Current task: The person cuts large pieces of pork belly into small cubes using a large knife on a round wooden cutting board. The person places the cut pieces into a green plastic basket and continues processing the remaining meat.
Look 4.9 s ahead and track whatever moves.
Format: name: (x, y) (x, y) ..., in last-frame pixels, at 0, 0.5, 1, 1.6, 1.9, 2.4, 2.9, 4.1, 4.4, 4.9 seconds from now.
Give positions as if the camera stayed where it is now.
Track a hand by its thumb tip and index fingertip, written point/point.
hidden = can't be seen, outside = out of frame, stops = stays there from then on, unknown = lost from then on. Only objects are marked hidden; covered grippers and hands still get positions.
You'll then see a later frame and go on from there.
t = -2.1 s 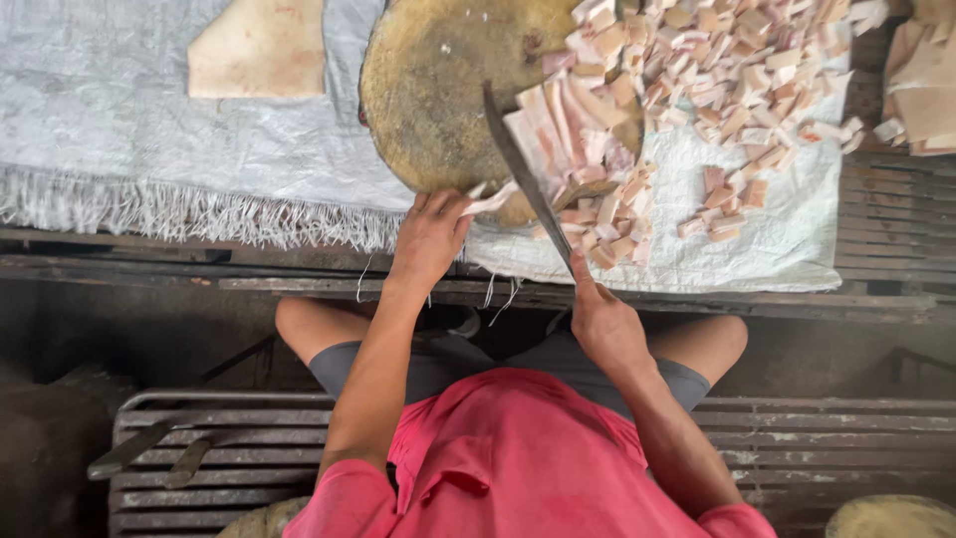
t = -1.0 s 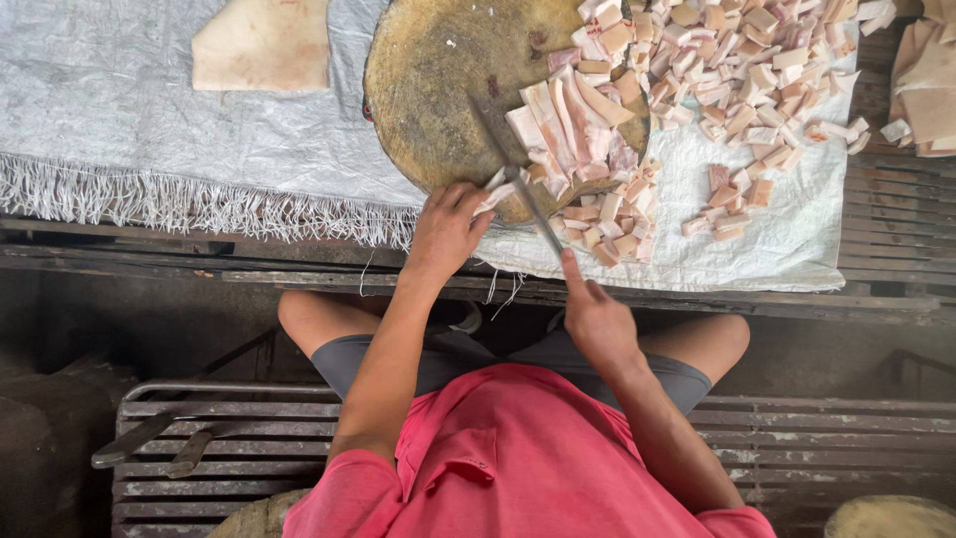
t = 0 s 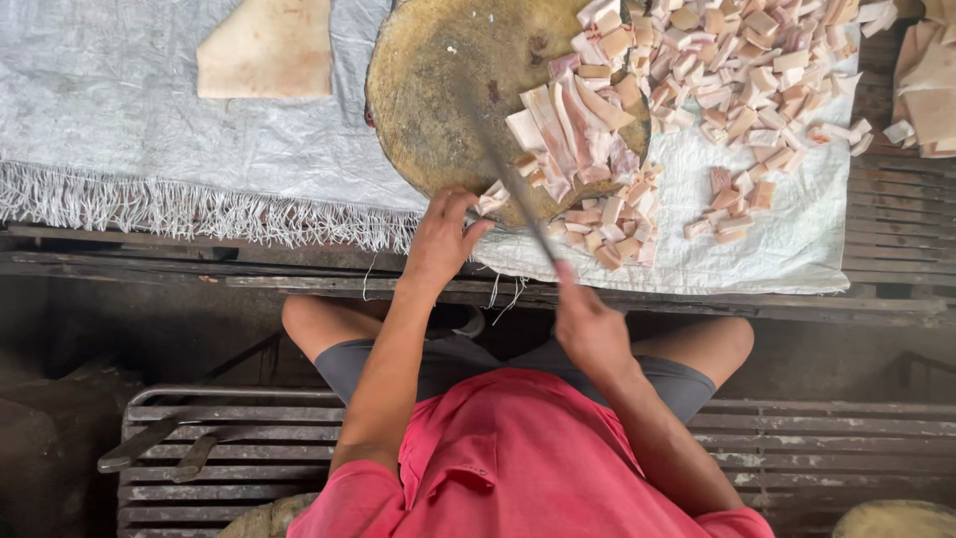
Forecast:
large knife: (520, 199) (620, 174) (601, 196) (557, 193) (564, 188) (620, 142) (588, 149) (533, 180) (516, 208) (627, 187)
short thin pork strip: (491, 199) (518, 190) (518, 190) hidden hidden hidden hidden hidden hidden hidden
pale pork belly strip: (527, 134) (517, 124) (523, 111) (499, 142) (495, 190) (496, 186) (494, 188) (492, 191) (512, 187) (512, 187)
left hand: (489, 224)/(472, 199) (513, 138)/(503, 111) (518, 110)/(505, 95) (474, 148)/(468, 126) (475, 215)/(464, 182) (467, 213)/(462, 179) (473, 213)/(468, 184) (500, 212)/(481, 177) (504, 219)/(478, 181) (540, 91)/(535, 53)
right hand: (560, 303)/(562, 257) (623, 274)/(646, 231) (612, 297)/(631, 255) (587, 271)/(592, 229) (592, 270)/(598, 225) (614, 274)/(638, 242) (599, 284)/(615, 245) (583, 293)/(585, 247) (562, 301)/(563, 255) (629, 276)/(649, 236)

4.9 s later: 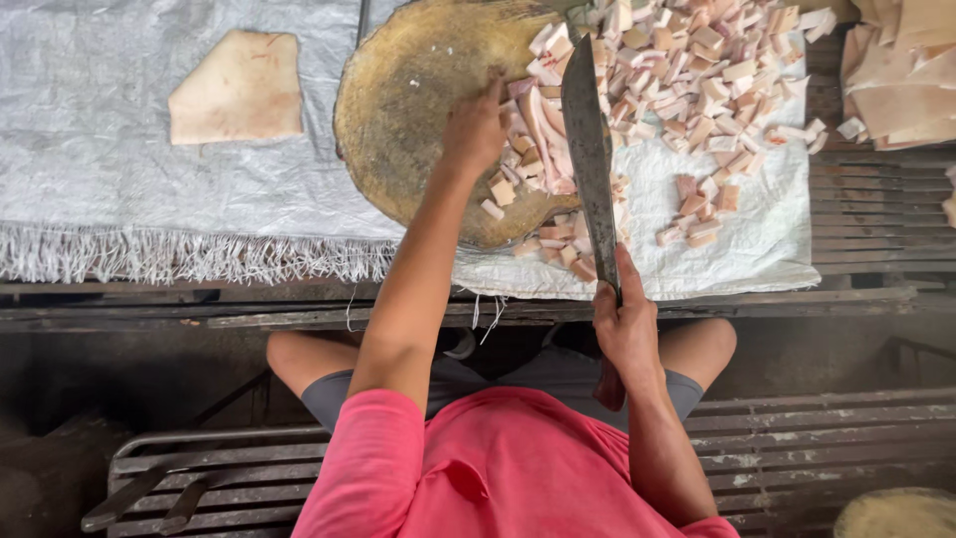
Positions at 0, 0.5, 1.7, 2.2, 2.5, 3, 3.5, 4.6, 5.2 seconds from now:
large knife: (596, 202) (586, 205) (566, 163) (566, 164) (530, 189) (537, 177) (535, 166) (623, 188) (603, 197)
pink-streaked pork belly strip: (533, 127) (521, 102) (464, 209) (470, 210) (465, 213) (471, 213) (471, 210) (473, 218) (473, 218)
left hand: (507, 115)/(499, 80) (501, 87)/(492, 81) (438, 238)/(425, 211) (452, 237)/(439, 210) (453, 237)/(442, 211) (464, 232)/(451, 207) (473, 227)/(458, 208) (517, 104)/(555, 85) (538, 119)/(537, 112)
right hand: (606, 287)/(622, 246) (602, 311)/(616, 270) (582, 294)/(596, 259) (578, 298)/(592, 262) (577, 306)/(580, 262) (583, 301)/(591, 256) (580, 302)/(590, 256) (620, 284)/(643, 241) (607, 300)/(627, 253)

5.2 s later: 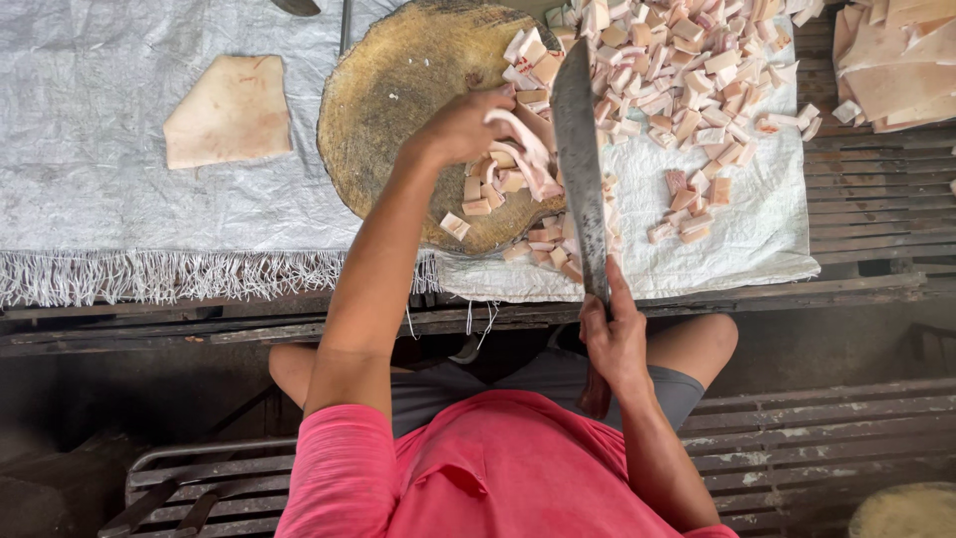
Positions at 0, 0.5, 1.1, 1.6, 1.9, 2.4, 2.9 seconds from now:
large knife: (584, 202) (483, 258) (523, 185) (499, 212) (519, 181) stops
pink fatty pork strip: (520, 138) (398, 153) (469, 227) stops
left hand: (517, 128)/(516, 121) (388, 168)/(397, 156) (451, 257)/(439, 224) (454, 250)/(443, 228) (459, 246)/(446, 224) stops
right hand: (592, 303)/(610, 256) (535, 330)/(532, 289) (569, 295)/(572, 254) (554, 312)/(549, 266) (553, 311)/(555, 267) (546, 306)/(548, 267) (546, 307)/(550, 270)

